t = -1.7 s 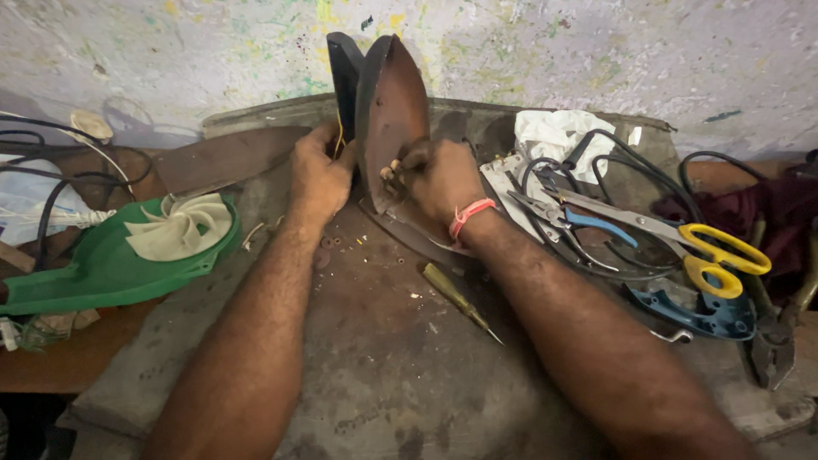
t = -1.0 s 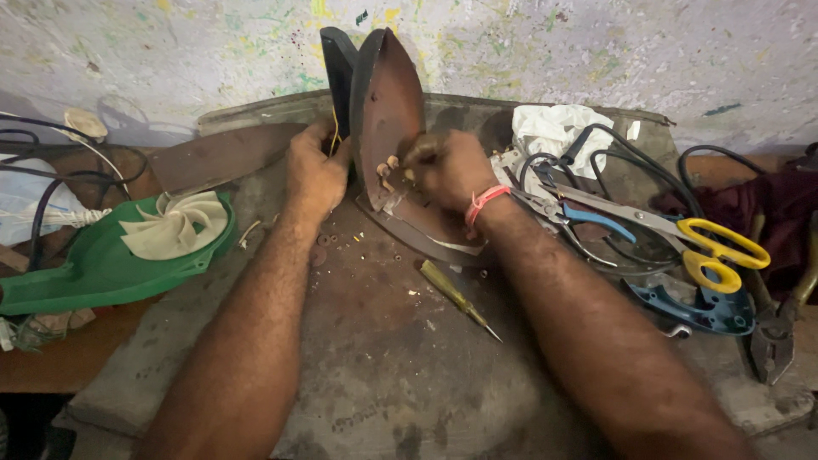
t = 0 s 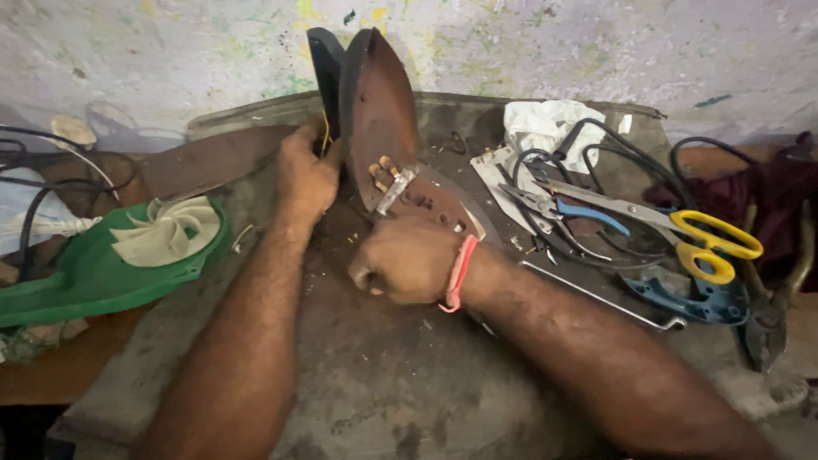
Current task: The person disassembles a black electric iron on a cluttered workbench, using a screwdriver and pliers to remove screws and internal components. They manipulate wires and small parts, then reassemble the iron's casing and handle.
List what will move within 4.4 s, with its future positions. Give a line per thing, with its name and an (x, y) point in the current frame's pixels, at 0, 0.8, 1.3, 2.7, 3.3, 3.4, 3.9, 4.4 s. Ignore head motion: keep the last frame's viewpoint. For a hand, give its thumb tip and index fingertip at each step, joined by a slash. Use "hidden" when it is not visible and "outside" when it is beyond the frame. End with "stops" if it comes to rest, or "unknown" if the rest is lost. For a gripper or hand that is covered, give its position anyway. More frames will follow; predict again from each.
small pale washer: (397, 211) (383, 273) stops
right hand: (388, 285)/(376, 285) (400, 166)/(396, 163) (407, 166)/(404, 165) (405, 171)/(405, 164) (396, 168)/(398, 159) (393, 165)/(397, 158) (390, 170)/(397, 165) (398, 162)/(397, 159)

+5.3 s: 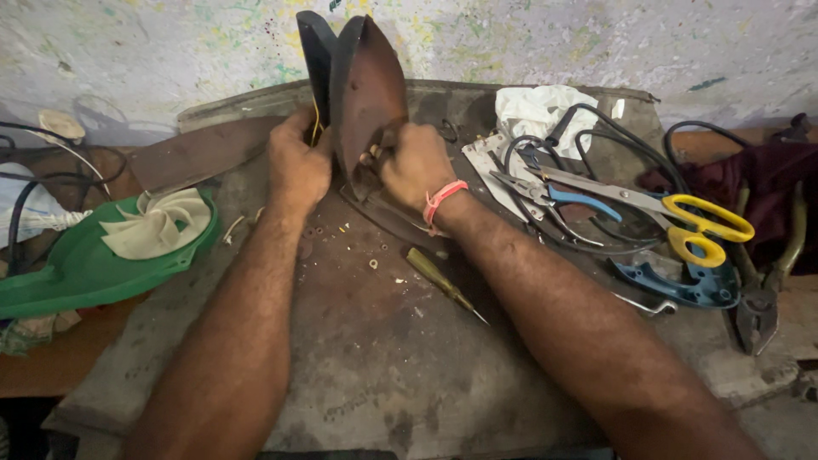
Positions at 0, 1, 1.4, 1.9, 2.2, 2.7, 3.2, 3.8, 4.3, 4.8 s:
small pale washer: (373, 263) (373, 263) (373, 263) (373, 263) (374, 265) (376, 269) hidden hidden hidden (390, 147)
right hand: (377, 151)/(378, 152) (399, 158)/(397, 149) (384, 152)/(385, 150) (390, 177)/(384, 168) (381, 266)/(376, 262) (376, 261)/(370, 256) (386, 264)/(374, 256) (394, 165)/(389, 153) (399, 154)/(391, 148) (397, 146)/(395, 144)

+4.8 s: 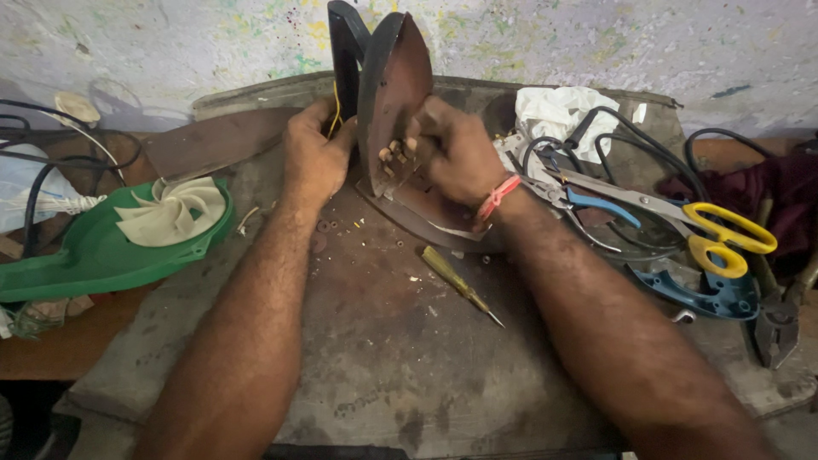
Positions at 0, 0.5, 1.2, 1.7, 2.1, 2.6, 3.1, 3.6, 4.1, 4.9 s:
right hand: (417, 142)/(415, 140) (425, 153)/(410, 138) (425, 140)/(416, 138) (416, 152)/(406, 151) (418, 149)/(406, 149) (416, 148)/(406, 147) (414, 151)/(412, 150) (397, 157)/(404, 150) (409, 150)/(406, 150) (417, 239)/(412, 236)

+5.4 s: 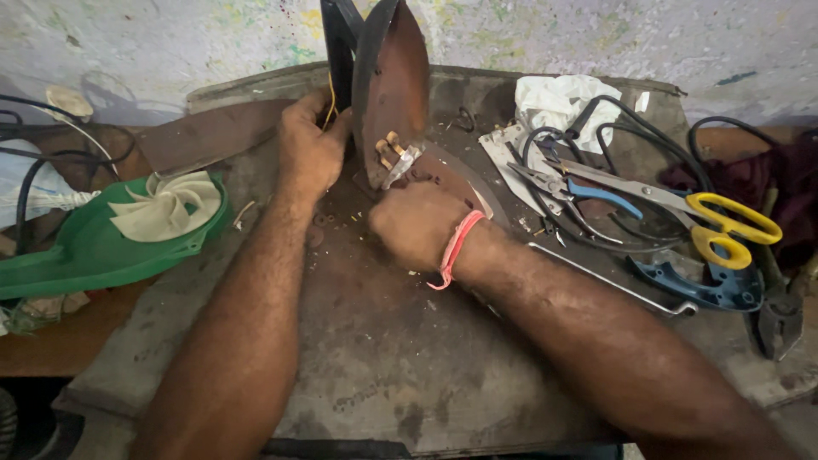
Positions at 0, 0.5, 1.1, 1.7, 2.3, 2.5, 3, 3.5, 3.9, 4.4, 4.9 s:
left hand: (350, 115)/(346, 101) (351, 110)/(348, 91) (355, 106)/(349, 84) (350, 109)/(346, 88) stops
right hand: (404, 239)/(401, 231) (427, 138)/(416, 130) (404, 145)/(402, 145) (401, 140)/(399, 140) (400, 140)/(396, 139) (402, 142)/(401, 141) (405, 144)/(406, 144) (387, 158)/(403, 139) (395, 148)/(399, 135) (397, 158)/(404, 133) (400, 148)/(406, 134)

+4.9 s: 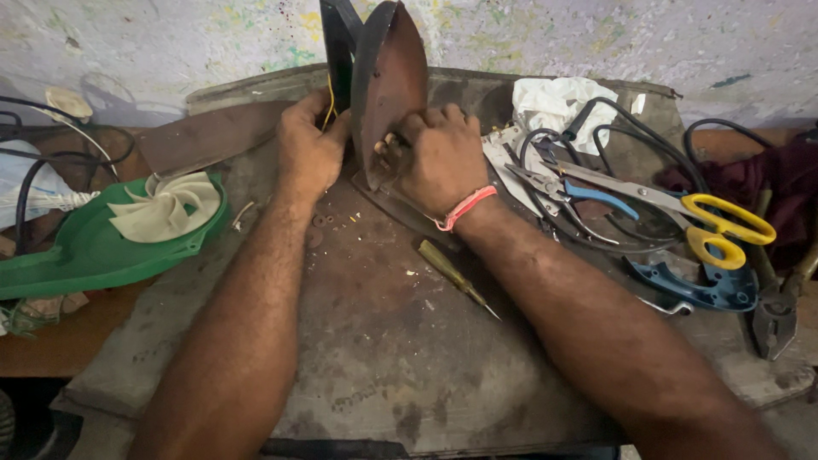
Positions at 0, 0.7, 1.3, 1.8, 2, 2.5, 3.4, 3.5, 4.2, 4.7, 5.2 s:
blue-handled needle-nose pliers: (565, 190) (565, 190) (565, 190) (565, 190) (565, 190) (560, 193) (560, 187) (545, 187) (475, 165) (463, 170) (462, 176)
right hand: (397, 149)/(403, 135) (406, 155)/(397, 135) (404, 157)/(398, 135) (394, 157)/(396, 139) (401, 146)/(395, 141) (575, 207)/(581, 182) (560, 190)/(561, 205) (540, 198)/(539, 203) (482, 201)/(487, 170) (472, 213)/(480, 176) (468, 225)/(479, 191)

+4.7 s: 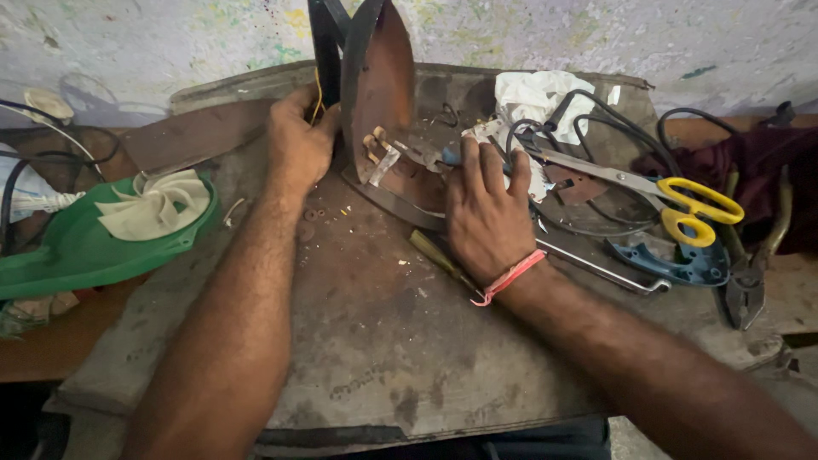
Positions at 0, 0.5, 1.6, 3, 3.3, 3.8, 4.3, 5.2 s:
left hand: (337, 108)/(330, 88) (339, 109)/(332, 92) (339, 109)/(334, 94) (339, 109)/(333, 91) (338, 109)/(332, 91) (340, 109)/(334, 91) (339, 111)/(333, 89) (385, 112)/(306, 35)

